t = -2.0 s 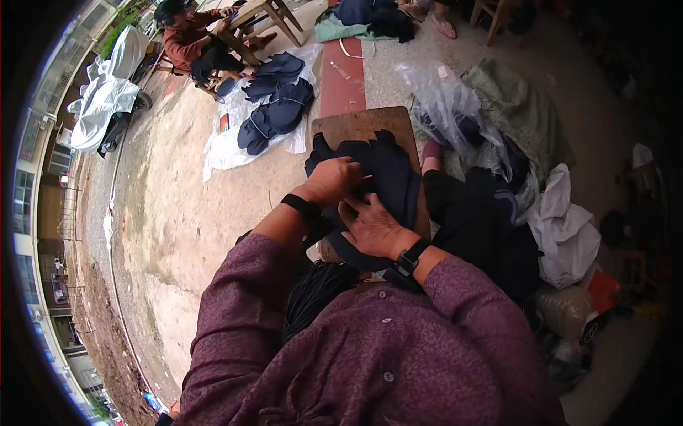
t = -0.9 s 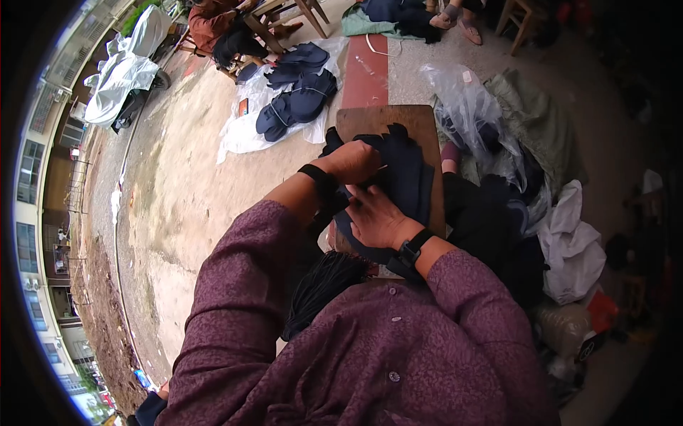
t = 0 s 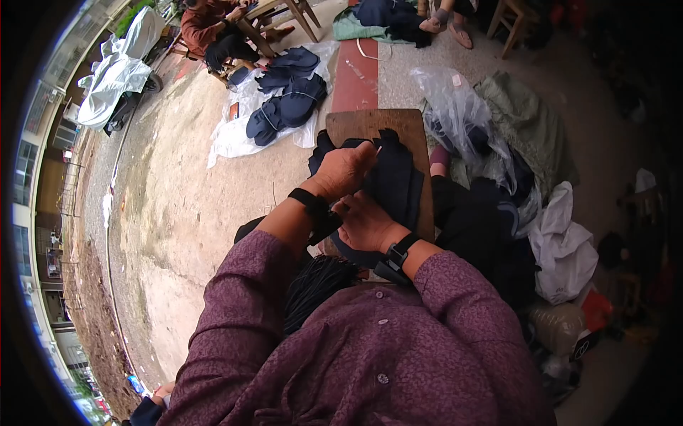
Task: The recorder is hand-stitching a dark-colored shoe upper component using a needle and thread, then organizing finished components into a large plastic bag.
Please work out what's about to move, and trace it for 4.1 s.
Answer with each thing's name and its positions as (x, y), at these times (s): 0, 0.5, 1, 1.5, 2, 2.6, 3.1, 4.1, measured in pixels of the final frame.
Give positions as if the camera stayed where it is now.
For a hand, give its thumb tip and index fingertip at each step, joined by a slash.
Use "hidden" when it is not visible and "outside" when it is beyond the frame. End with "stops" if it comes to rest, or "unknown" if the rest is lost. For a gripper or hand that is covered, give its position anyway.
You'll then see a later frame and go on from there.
pink lacing needle: (377, 149) (358, 178) (380, 176) (371, 176) (369, 175) (369, 178) (384, 176) (413, 176)
black cord: hidden hidden hidden (332, 181) (334, 181) (333, 186) (339, 185) (386, 181)
left hand: (372, 164)/(368, 163) (342, 181)/(345, 180) (358, 183)/(359, 181) (371, 224)/(375, 208) (384, 222)/(383, 197) stops
right hand: (343, 226)/(337, 208) (341, 224)/(339, 212) (340, 227)/(333, 215) (390, 183)/(387, 172) (389, 178)/(388, 175) (392, 179)/(393, 177) (400, 182)/(401, 180) (417, 178)/(423, 176)

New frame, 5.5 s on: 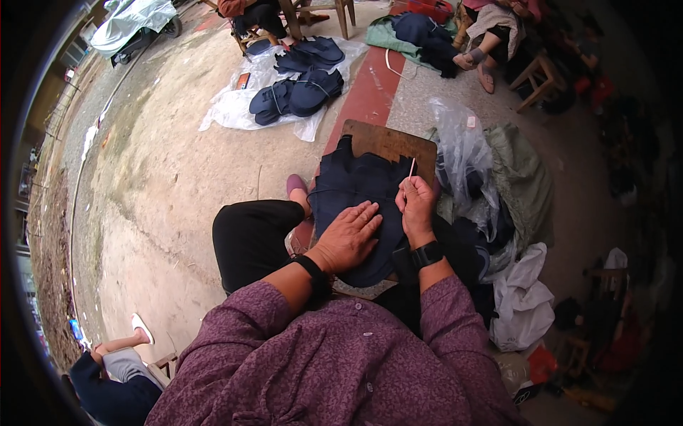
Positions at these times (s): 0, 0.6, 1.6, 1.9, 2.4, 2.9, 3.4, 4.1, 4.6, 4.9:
pink lacing needle: (412, 170) (540, 207) (583, 232) (587, 234) (591, 237) (580, 217) (373, 198) (367, 205) (349, 198) (362, 203)
black cord: (384, 197) (466, 212) (493, 218) (496, 221) (498, 223) (482, 226) (358, 204) (356, 210) (367, 208) (374, 207)
right hand: (405, 178)/(400, 187) (534, 210)/(529, 214) (575, 231)/(573, 234) (580, 234)/(578, 236) (584, 238)/(581, 240) (572, 224)/(571, 221) (383, 202)/(388, 202) (377, 207)/(382, 208) (362, 205)/(364, 204) (358, 229)/(356, 217)

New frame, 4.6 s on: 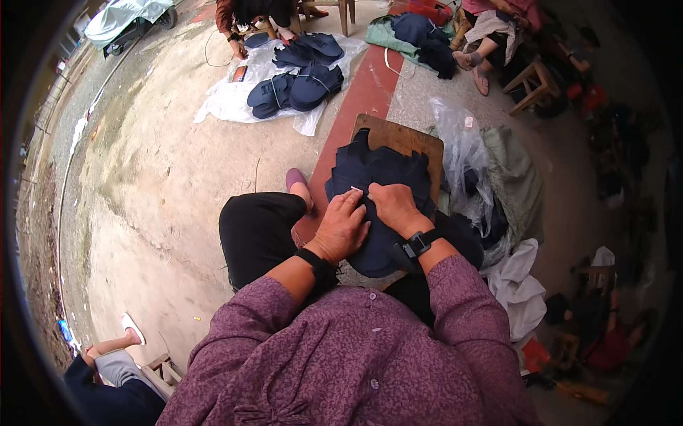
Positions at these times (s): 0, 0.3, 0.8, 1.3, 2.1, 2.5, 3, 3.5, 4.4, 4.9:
pink lacing needle: (360, 191) (375, 195) (371, 192) (339, 176) (352, 161) (220, 143) (149, 170) (248, 152) (370, 206) (374, 204)
black cord: (378, 200) (385, 199) (396, 197) (370, 187) (362, 191) (298, 178) (262, 176) (296, 194) (299, 198) (305, 192)
left hand: (365, 225)/(366, 206) (352, 199)/(361, 183) (349, 197)/(350, 194) (325, 178)/(323, 179) (353, 170)/(356, 169) (225, 149)/(229, 146) (159, 171)/(159, 166) (255, 169)/(258, 162) (357, 206)/(359, 204) (361, 201)/(362, 202)
right hand: (373, 197)/(375, 197) (370, 221)/(369, 208) (366, 215)/(369, 198) (370, 214)/(372, 197) (368, 213)/(370, 196) (367, 212)/(370, 196) (367, 211)/(370, 192) (574, 202)/(569, 180) (477, 224)/(484, 215) (371, 245)/(380, 219)

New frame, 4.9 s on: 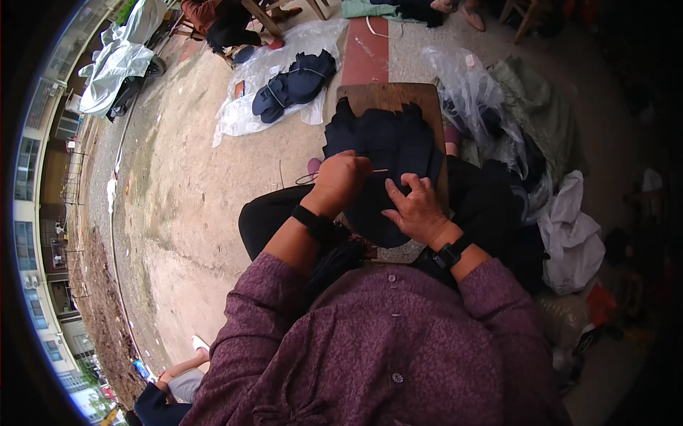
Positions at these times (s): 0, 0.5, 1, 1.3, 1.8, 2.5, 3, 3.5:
pink lacing needle: (378, 170) (400, 170) (381, 168) (386, 167) (432, 170) (404, 146) (403, 166) (404, 159)
black cord: (305, 178) (308, 176) (318, 176) (319, 175) (370, 174) (326, 179) (328, 177) (331, 176)
left hand: (364, 171)/(365, 172) (387, 177)/(389, 168) (392, 202)/(391, 182) stops
right hand: (387, 214)/(389, 184) (391, 207)/(390, 182) (404, 172)/(404, 169) (400, 171)/(401, 166) (451, 172)/(449, 172) (410, 144)/(408, 143) (409, 168)/(406, 160) (414, 169)/(417, 161)

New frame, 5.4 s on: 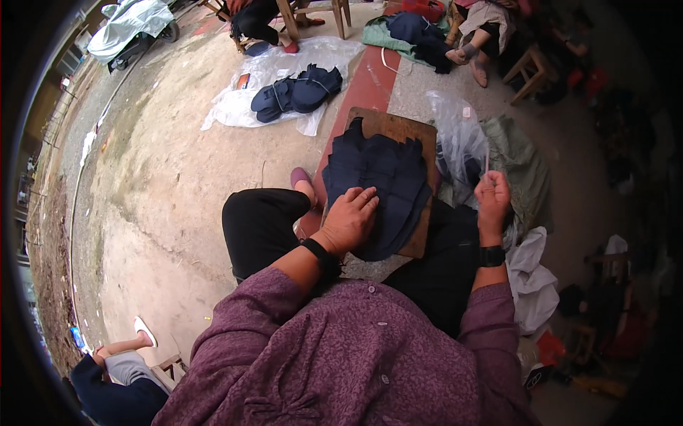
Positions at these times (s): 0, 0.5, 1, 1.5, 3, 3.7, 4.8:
pink lacing needle: (487, 163) (392, 190) (378, 201) (365, 199) (315, 192) (332, 168) (335, 181)
black cord: (429, 194) (373, 189) (362, 203) (358, 203) (349, 197) (353, 197) (355, 196)
left hand: (370, 217)/(377, 197) (364, 209)/(362, 184) (350, 212)/(353, 200) (343, 212)/(350, 202) (299, 197)/(299, 197) (336, 167)/(342, 169) (323, 189)/(326, 185)
right hand: (484, 177)/(482, 181) (404, 197)/(406, 199) (390, 202)/(395, 203) (380, 200)/(379, 201) (363, 223)/(364, 204) (364, 221)/(365, 204) (378, 218)/(387, 198)

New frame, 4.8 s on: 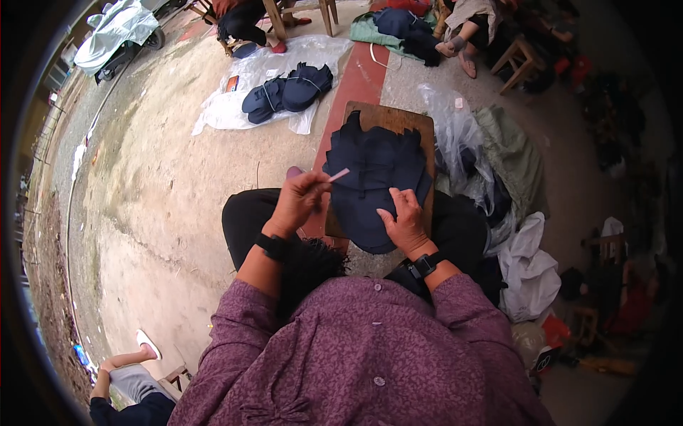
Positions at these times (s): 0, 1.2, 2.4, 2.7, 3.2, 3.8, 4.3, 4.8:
pink lacing needle: (336, 176) (408, 193) (397, 197) (395, 198) (389, 195) stops
black cord: (357, 190) (388, 201) (381, 199) (381, 199) (384, 197) (387, 197) stops
left hand: (325, 185)/(328, 181) (387, 210)/(380, 196) (373, 212)/(374, 196) (375, 209)/(373, 194) (371, 195)/(376, 191) (363, 195)/(363, 190) (372, 195)/(366, 189) (375, 196)/(367, 189)
right hand: (381, 211)/(389, 190) (404, 188)/(398, 196) (403, 201)/(412, 204) (400, 201)/(408, 201) (392, 196)/(398, 196) (394, 218)/(399, 193) (398, 212)/(401, 195) (390, 218)/(399, 197)

